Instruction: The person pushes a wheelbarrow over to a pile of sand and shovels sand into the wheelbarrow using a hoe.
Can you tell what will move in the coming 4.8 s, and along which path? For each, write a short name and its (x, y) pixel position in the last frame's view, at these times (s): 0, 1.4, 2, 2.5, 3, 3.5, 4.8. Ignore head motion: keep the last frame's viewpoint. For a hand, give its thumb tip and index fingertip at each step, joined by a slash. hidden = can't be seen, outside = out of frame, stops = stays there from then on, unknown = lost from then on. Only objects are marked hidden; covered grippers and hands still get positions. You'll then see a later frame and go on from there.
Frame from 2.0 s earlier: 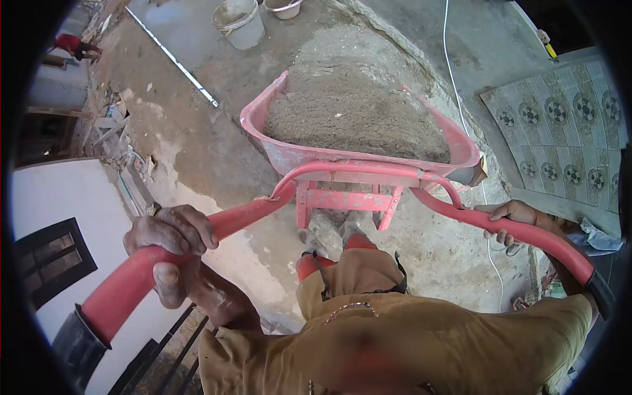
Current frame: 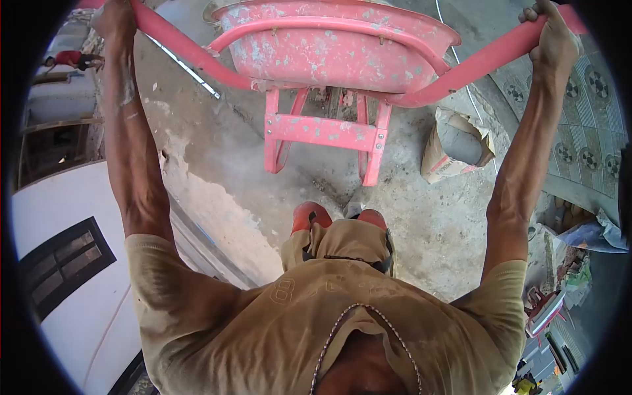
pink wheelbarrow: (331, 64) outside outside outside (208, 20) (255, 85) (165, 100)
left hand: outside outside outside outside outside (262, 13)/(264, 22) (158, 22)/(160, 25)
right hand: outside outside outside (514, 103)/(441, 87) (185, 238)/(205, 205) (213, 229)/(222, 218) (109, 142)/(117, 139)

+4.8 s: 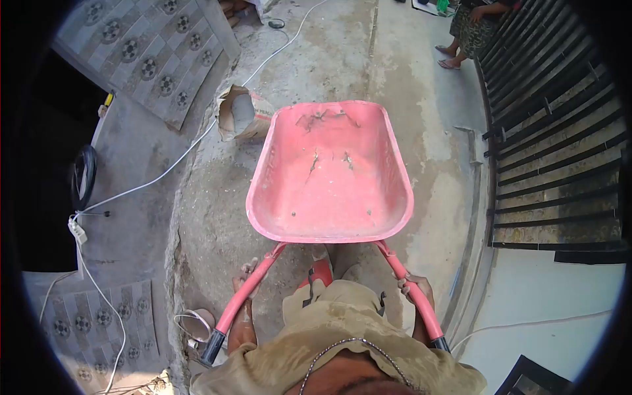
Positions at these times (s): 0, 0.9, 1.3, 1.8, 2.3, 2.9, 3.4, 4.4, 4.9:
pink wheelbarrow: (330, 180) (332, 28) outside outside outside outside outside outside outside
left hand: (245, 267)/(249, 264) (269, 61)/(275, 68) outside outside outside outside outside outside outside
right hand: (409, 270)/(401, 266) (391, 69)/(388, 76) (382, 9)/(383, 16) outside outside outside outside outside outside

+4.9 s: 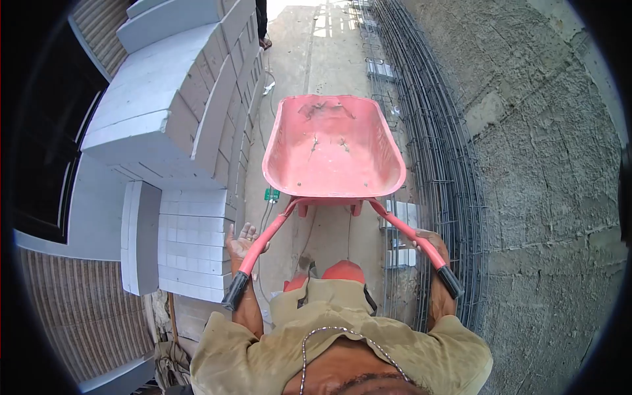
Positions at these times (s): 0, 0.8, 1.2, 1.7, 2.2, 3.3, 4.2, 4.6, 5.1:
pink wheelbarrow: (333, 154) (341, 11) outside outside outside outside outside outside outside
left hand: (231, 226)/(247, 227) (298, 20)/(300, 27) outside/(313, 0) outside outside outside outside outside outside
right hand: (418, 234)/(412, 235) (386, 33)/(384, 37) (375, 2)/(373, 6) outside outside outside outside outside outside

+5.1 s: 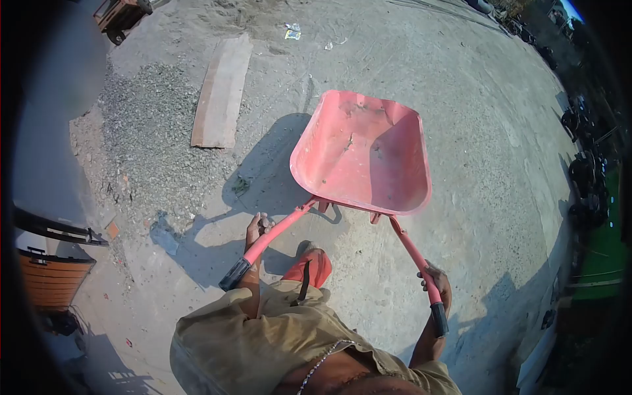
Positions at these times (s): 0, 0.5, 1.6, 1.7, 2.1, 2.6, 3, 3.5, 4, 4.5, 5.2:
pink wheelbarrow: (361, 158) (382, 46) outside outside outside outside outside outside outside outside outside
left hand: (256, 215)/(263, 217) (313, 99)/(322, 97) (394, 32)/(393, 30) (401, 31)/(400, 29) (423, 23)/(421, 21) (425, 12)/(423, 11) (424, 3)/(422, 2) outside outside outside outside
right hand: (427, 267)/(424, 261) (475, 105)/(460, 110) (441, 5)/(437, 10) (441, 0)/(438, 6) outside outside outside outside outside outside outside

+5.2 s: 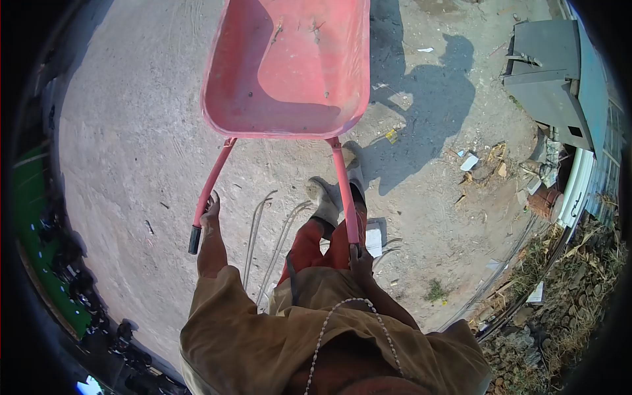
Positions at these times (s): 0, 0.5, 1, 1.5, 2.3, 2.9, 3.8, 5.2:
pink wheelbarrow: (289, 71) (259, 12) outside outside outside stops
left hand: (200, 210)/(198, 202) (171, 148)/(172, 137) (195, 93)/(200, 80) (199, 89)/(215, 85) (393, 14)/(373, 22) outside outside outside
right hand: (355, 245)/(354, 255) (375, 171)/(375, 192) (390, 65)/(396, 83) (391, 54)/(399, 69) (553, 77)/(551, 80) unknown

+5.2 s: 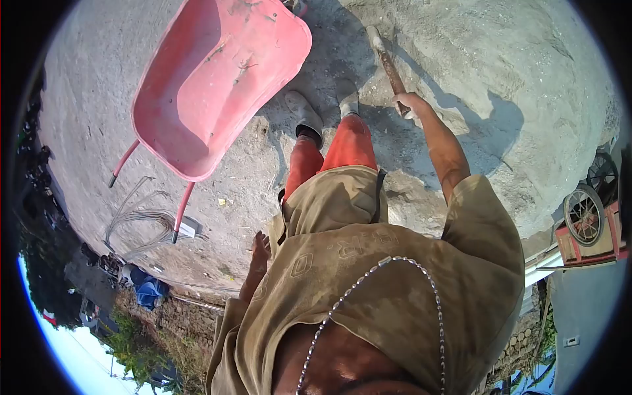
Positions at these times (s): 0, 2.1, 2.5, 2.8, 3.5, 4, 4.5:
wooden-handled hoe (shovel): (391, 73) hidden (420, 140) (423, 127) (320, 81) outside (426, 124)

